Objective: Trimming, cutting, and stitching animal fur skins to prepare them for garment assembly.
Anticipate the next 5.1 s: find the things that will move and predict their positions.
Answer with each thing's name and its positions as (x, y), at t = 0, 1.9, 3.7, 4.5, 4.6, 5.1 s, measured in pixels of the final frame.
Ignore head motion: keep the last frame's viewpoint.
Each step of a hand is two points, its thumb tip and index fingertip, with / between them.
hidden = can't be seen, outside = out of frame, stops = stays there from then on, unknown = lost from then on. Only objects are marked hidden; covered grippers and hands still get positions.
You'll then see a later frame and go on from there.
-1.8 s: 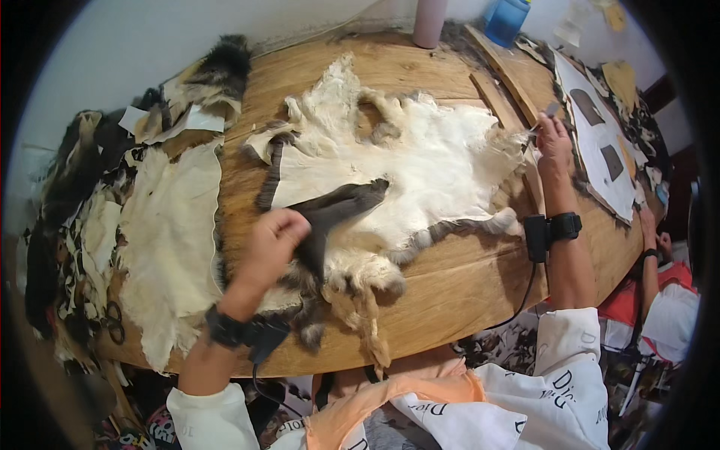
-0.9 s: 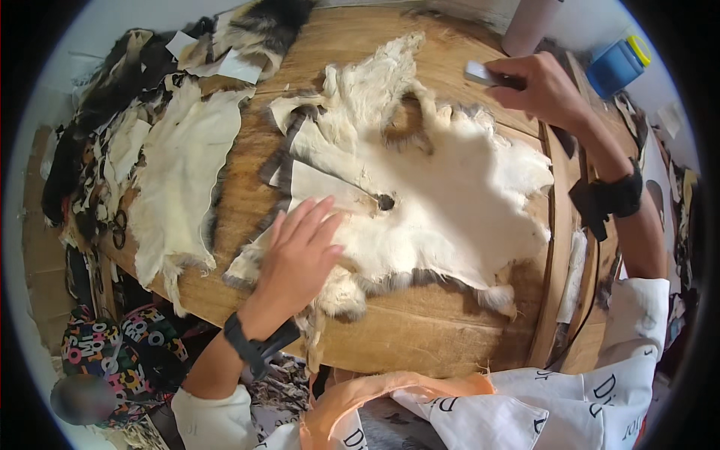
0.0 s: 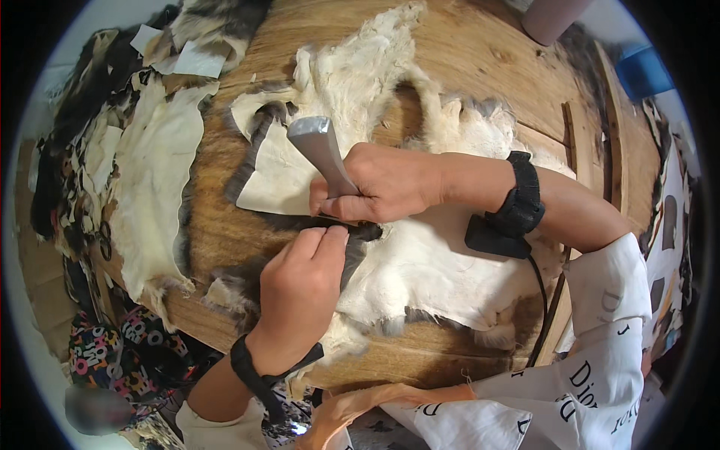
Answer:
cream fur pelt with a hole and slit: (405, 238) (405, 230) (398, 237) (378, 233) (386, 233) (395, 232)
metal fan-bladed fur knife: (332, 174) (396, 115) (413, 154) (358, 161) (366, 159) (385, 160)
left hand: (337, 252)/(341, 231) (198, 244)/(198, 250) (360, 214)/(370, 197) (337, 212)/(350, 210) (342, 212)/(354, 210) (319, 221)/(323, 219)
right hand: (328, 208)/(319, 207) (376, 168)/(361, 170) (408, 173)/(419, 154) (362, 182)/(377, 163) (368, 183)/(383, 163) (384, 182)/(403, 164)

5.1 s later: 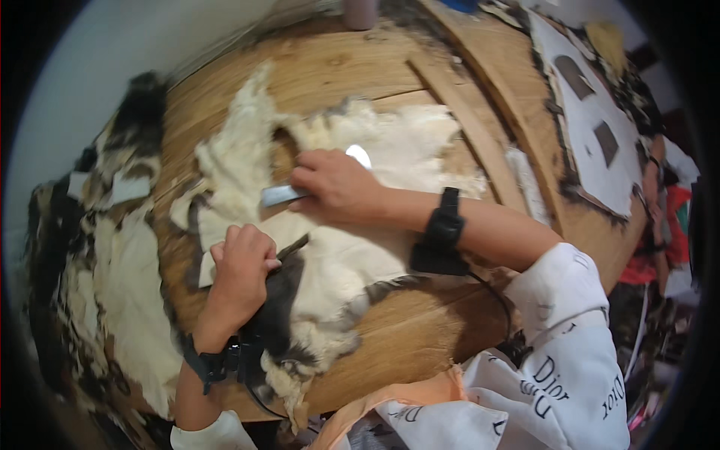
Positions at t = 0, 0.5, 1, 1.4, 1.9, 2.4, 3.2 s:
cream fur pelt with a hole and slit: (326, 238) (311, 232) (316, 231) (329, 231) (318, 237) (305, 242) (279, 270)
metal fan-bladed fur knife: (292, 192) (300, 182) (386, 188) (384, 199) (388, 197) (399, 183) (290, 251)
left hand: (268, 262)/(268, 258) (281, 336)/(274, 320) (186, 258)/(187, 247) (309, 248)/(307, 238) (340, 321)/(321, 268) (276, 344)/(253, 306) (227, 335)/(216, 328)
right hand: (302, 208)/(306, 187) (306, 197)/(310, 179) (386, 204)/(384, 185) (384, 218)/(376, 193) (387, 217)/(377, 194) (401, 200)/(392, 177) (295, 267)/(290, 247)

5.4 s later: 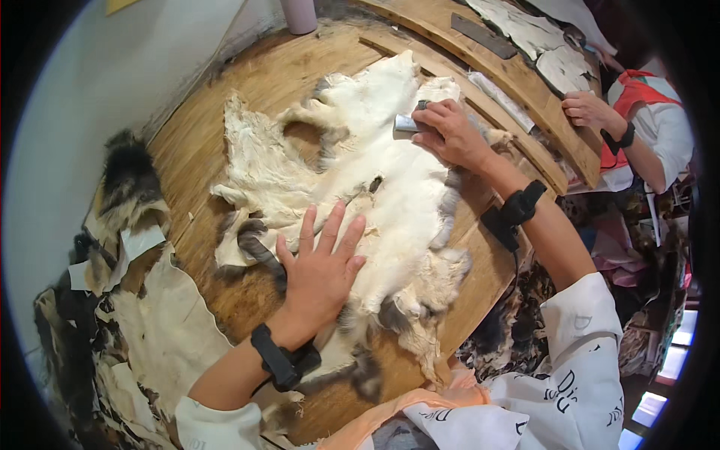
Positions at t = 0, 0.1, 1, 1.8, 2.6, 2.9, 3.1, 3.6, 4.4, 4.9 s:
cream fur pelt with a hole and slit: (360, 191) (357, 193) (330, 204) (348, 203) (348, 209) (342, 208) (342, 203) (352, 191) (360, 196) (360, 188)
metal fan-bladed fur knife: (420, 125) (416, 124) (386, 195) (387, 231) (513, 293) (409, 256) (391, 251) (386, 249) (372, 266) (380, 238)
left hand: (354, 261)/(356, 223) (353, 259)/(354, 221) (306, 218)/(294, 212) (303, 291)/(300, 277) (317, 270)/(333, 250) (305, 272)/(303, 263) (319, 269)/(326, 263) (320, 262)/(332, 257) (326, 251)/(331, 241) (318, 230)/(326, 221)
right hand: (414, 142)/(414, 121) (414, 140)/(413, 119) (384, 210)/(389, 196) (383, 240)/(386, 228) (471, 291)/(458, 281) (398, 237)/(377, 219) (378, 240)/(371, 224) (370, 241)/(368, 229) (360, 259)/(353, 255) (374, 232)/(366, 227)

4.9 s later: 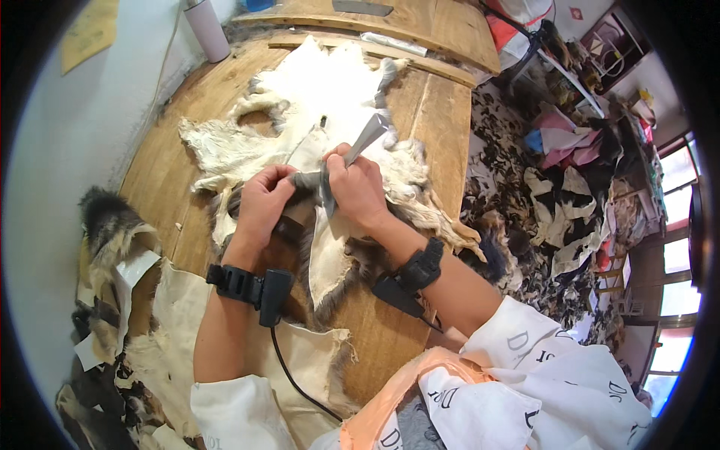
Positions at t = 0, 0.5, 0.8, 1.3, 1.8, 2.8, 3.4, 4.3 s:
cream fur pelt with a hole and slit: (315, 141) (318, 135) (314, 136) (310, 135) (309, 129) (306, 160) (308, 149) (308, 149)
metal fan-bladed fur knife: (347, 161) (350, 157) (344, 142) (343, 135) (339, 128) (325, 70) (240, 69) (241, 77)
triangular fur offcut: (306, 180) (305, 167) (302, 166) (297, 155) (289, 158) (146, 245) stops
left hand: (294, 181)/(298, 173) (293, 163)/(295, 164) (284, 146)/(294, 148) (279, 126)/(296, 125) (266, 141)/(284, 139) (360, 224)/(328, 203) (361, 223)/(328, 204) outside
right hand: (339, 155)/(332, 161) (337, 151)/(333, 161) (338, 138)/(331, 146) (338, 126)/(329, 134) (338, 119)/(324, 126) (349, 60)/(339, 61) (245, 60)/(241, 58) (266, 115)/(256, 119)

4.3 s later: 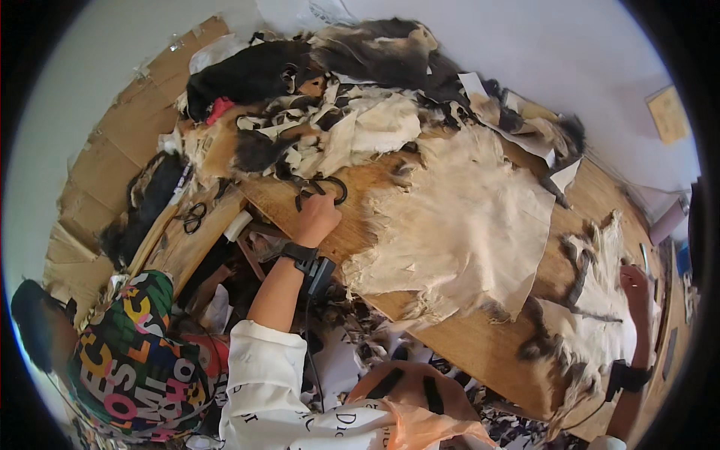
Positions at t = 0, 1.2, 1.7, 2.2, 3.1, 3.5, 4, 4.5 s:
cream fur pelt with a hole and slit: (596, 315) (596, 318) (588, 318) (584, 326) (583, 326) (584, 327) (583, 323) (591, 314)
large black-handled scissors: (315, 189) (671, 343) (658, 332) (653, 332) (648, 327) (646, 328) (659, 327) (647, 319)
left hand: (333, 208)/(332, 193) (608, 324)/(613, 314) (599, 331)/(601, 324) (600, 325)/(601, 318) (597, 324)/(599, 319) (597, 324)/(598, 319) (596, 320)/(598, 315) (621, 397)/(622, 309)
right hand: (627, 280)/(626, 273) (649, 357)/(658, 338) (633, 347)/(641, 334) (631, 348)/(639, 331) (629, 343)/(638, 328) (632, 340)/(637, 329) (644, 341)/(653, 332) (626, 330)/(623, 315)

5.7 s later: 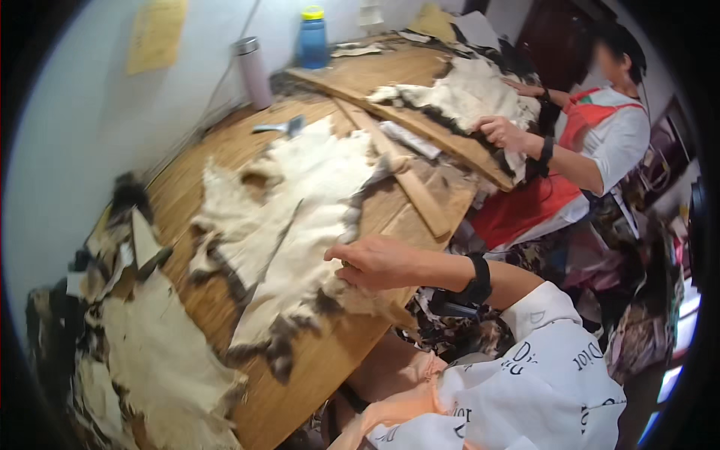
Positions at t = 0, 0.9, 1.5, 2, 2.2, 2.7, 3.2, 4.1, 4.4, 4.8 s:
cream fur pelt with a hole and slit: (292, 225) (292, 225) (292, 225) (292, 225) (292, 225) (292, 225) (307, 235) (283, 239) (294, 243) (293, 247)
sewing needle with white thread: hidden (397, 127) (400, 198) (374, 254) (356, 229) (327, 112) (294, 209) stops
left hand: outside (204, 279)/(185, 266) (336, 264)/(320, 217) (379, 269)/(388, 279) (348, 279)/(358, 286) (215, 290)/(215, 292) (308, 226)/(298, 223) (304, 223)/(296, 226) (273, 273)/(272, 287) (252, 295)/(249, 314)
right hand: (344, 274)/(331, 257) (399, 137)/(403, 138) (410, 197)/(413, 194) (378, 227)/(376, 231) (362, 190)/(363, 193) (334, 106)/(326, 102) (302, 207)/(295, 206) (305, 213)/(299, 207) stops

